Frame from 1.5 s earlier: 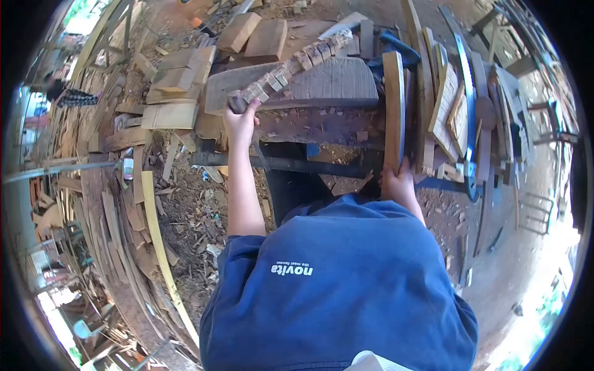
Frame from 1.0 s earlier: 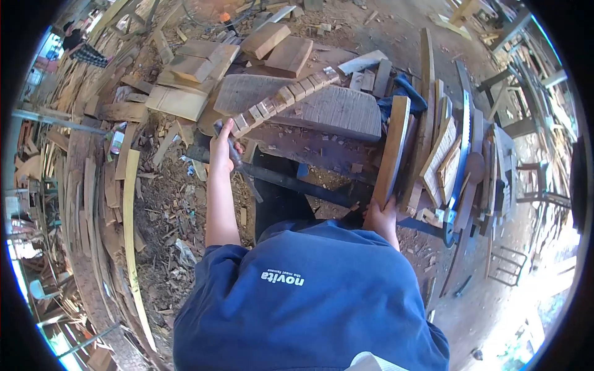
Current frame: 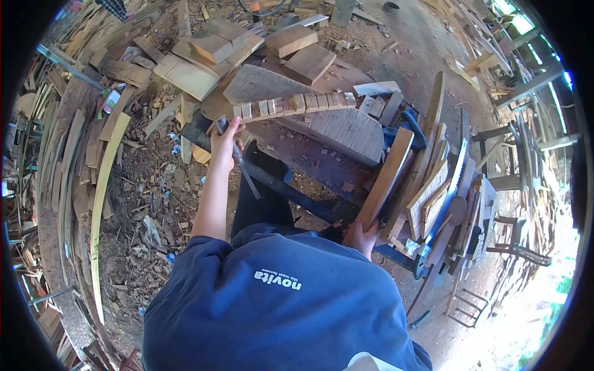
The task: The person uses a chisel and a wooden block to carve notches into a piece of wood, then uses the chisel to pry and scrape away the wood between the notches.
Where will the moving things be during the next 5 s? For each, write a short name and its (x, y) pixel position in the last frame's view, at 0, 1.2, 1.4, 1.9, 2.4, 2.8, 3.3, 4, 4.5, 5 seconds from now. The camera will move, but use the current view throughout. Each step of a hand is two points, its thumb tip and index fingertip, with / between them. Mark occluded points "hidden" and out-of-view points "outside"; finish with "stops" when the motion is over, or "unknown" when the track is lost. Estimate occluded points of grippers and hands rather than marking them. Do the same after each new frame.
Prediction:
wooden-handled chisel: (238, 156) (279, 133) (282, 133) (316, 138) (342, 130) (341, 92) (373, 80) (419, 107) (414, 127) (411, 128)
long curved wooden striking block: (385, 181) (385, 180) (385, 181) (383, 179) (380, 178) (379, 178) (379, 178) (380, 178) (408, 188) (466, 186)
left hand: (237, 117)/(236, 123) (283, 139)/(277, 100) (288, 136)/(282, 93) (319, 146)/(308, 101) (347, 138)/(345, 104) (364, 103)/(348, 94) (390, 69)/(384, 73) (430, 126)/(427, 118) (433, 141)/(429, 132) (429, 143)/(427, 134)
right hand: (357, 219)/(366, 215) (358, 219)/(367, 215) (358, 219)/(366, 215) (358, 221)/(366, 217) (353, 221)/(365, 217) (353, 220)/(364, 217) (354, 221)/(365, 217) (353, 221)/(366, 216) (377, 225)/(382, 219) (446, 228)/(447, 220)

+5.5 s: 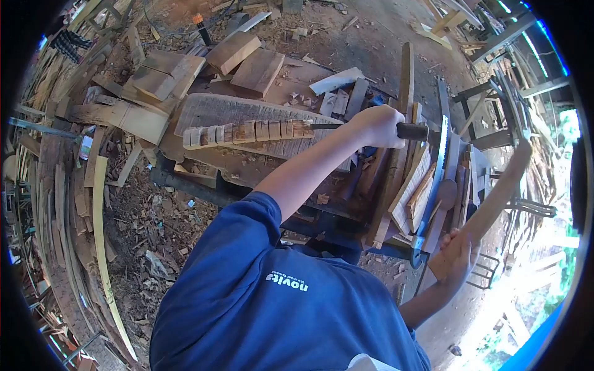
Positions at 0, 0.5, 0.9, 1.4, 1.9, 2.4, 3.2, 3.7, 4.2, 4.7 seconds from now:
notched curved wood piece: (249, 132) (249, 132) (249, 132) (249, 132) (249, 132) (249, 132) (230, 136) (222, 136) (232, 138) (223, 138)
wooden-handled chisel: (376, 129) (372, 129) (367, 128) (363, 125) (357, 126) (352, 121) (281, 100) (279, 102) (281, 109) (268, 100)
long curved wooden striking block: (490, 209) (430, 190) (435, 188) (485, 203) (415, 181) (415, 183) (425, 223) (418, 222) stops
left hand: (398, 145)/(396, 133) (393, 142)/(391, 131) (387, 143)/(385, 132) (386, 139)/(383, 128) (377, 138)/(374, 130) (373, 134)/(370, 124) (299, 118)/(274, 102) (284, 124)/(271, 107) (293, 129)/(282, 116) (278, 114)/(268, 103)
right hand: (469, 232)/(468, 225) (423, 233)/(423, 224) (435, 228)/(432, 225) (467, 221)/(464, 218) (408, 221)/(410, 208) (414, 216)/(413, 208) (412, 239)/(411, 236) (399, 240)/(404, 237) stops

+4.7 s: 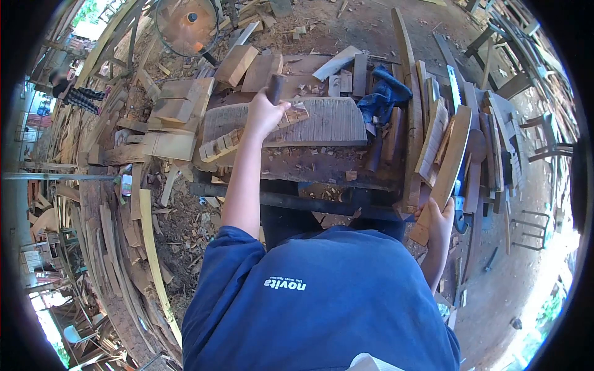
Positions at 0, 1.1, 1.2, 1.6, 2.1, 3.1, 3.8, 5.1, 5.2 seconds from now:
notched curved wood piece: (241, 137) (265, 125) (265, 125) (259, 130) (256, 123) stops
wooden-handled chisel: (274, 96) (269, 52) (268, 48) (269, 117) (278, 131) (223, 135) (267, 88) (284, 81) (284, 82)
left hand: (286, 105)/(275, 98) (293, 34)/(282, 43) (284, 48)/(273, 53) (282, 127)/(268, 116) (286, 135)/(277, 120) (217, 104)/(220, 118) (269, 58)/(266, 71) (294, 63)/(291, 68) (294, 64)/(290, 69)

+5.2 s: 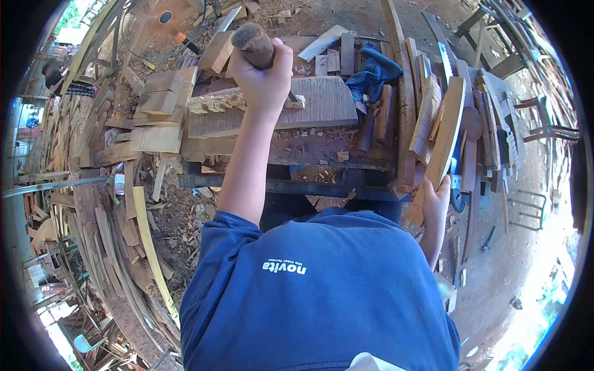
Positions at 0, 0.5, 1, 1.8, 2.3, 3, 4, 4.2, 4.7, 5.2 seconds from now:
wooden-handled chisel: (265, 61) (271, 56) (278, 48) (279, 44) (274, 43) (265, 57) (282, 47) (280, 46) (283, 46) (280, 56)
long curved wooden striking block: (444, 147) (444, 104) (314, 23) (510, 33) outside (484, 23) (360, 10) (281, 34) (314, 22) (420, 24)
left hand: (274, 42)/(271, 47) (288, 40)/(278, 44) (296, 38)/(287, 33) (297, 41)/(287, 35) (292, 38)/(282, 37) (283, 49)/(272, 42) (299, 40)/(286, 37) (298, 39)/(285, 35) (303, 43)/(288, 38) (298, 53)/(284, 46)
right hand: (426, 178)/(431, 174) (429, 171)/(436, 164) (410, 111)/(418, 79) (442, 31)/(448, 5) (410, 49)/(403, 12) (501, 70)/(488, 14) (405, 70)/(405, 17) (377, 77)/(383, 44) (364, 82)/(366, 37) (381, 19)/outside

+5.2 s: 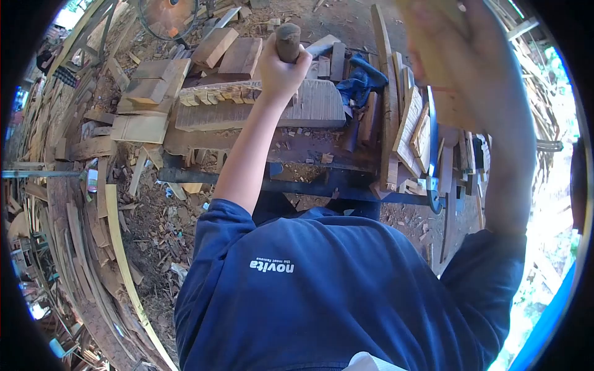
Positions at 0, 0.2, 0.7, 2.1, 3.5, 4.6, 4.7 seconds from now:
wooden-handled chisel: (288, 51) (264, 55) (268, 53) (282, 41) (277, 56) (298, 127) (297, 126)
long curved wooden striking block: (432, 32) (456, 33) (454, 38) (319, 17) (337, 22) (352, 131) (351, 131)
left hand: (304, 50)/(293, 42) (283, 48)/(273, 42) (286, 46)/(276, 41) (297, 36)/(286, 32) (292, 56)/(283, 52) (303, 137)/(291, 105) (305, 138)/(296, 112)
right hand: (409, 25)/outside (436, 13)/outside (454, 51)/(446, 22) (387, 61)/(383, 23) (383, 88)/(386, 64) (351, 189)/(362, 184) (350, 189)/(361, 184)

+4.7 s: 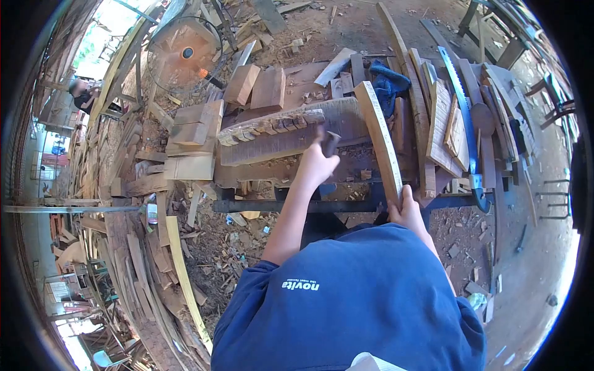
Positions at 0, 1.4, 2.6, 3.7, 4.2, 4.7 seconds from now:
notched curved wood piece: (271, 124) (255, 148) (272, 129) (275, 121) (301, 122) (304, 121)
wooden-handled chisel: (328, 149) (252, 176) (324, 115) (299, 120) (290, 140) (274, 145)
left hand: (336, 160)/(325, 135) (273, 160)/(259, 145) (332, 122)/(324, 121) (314, 119)/(296, 111) (306, 145)/(296, 135) (293, 155)/(271, 138)

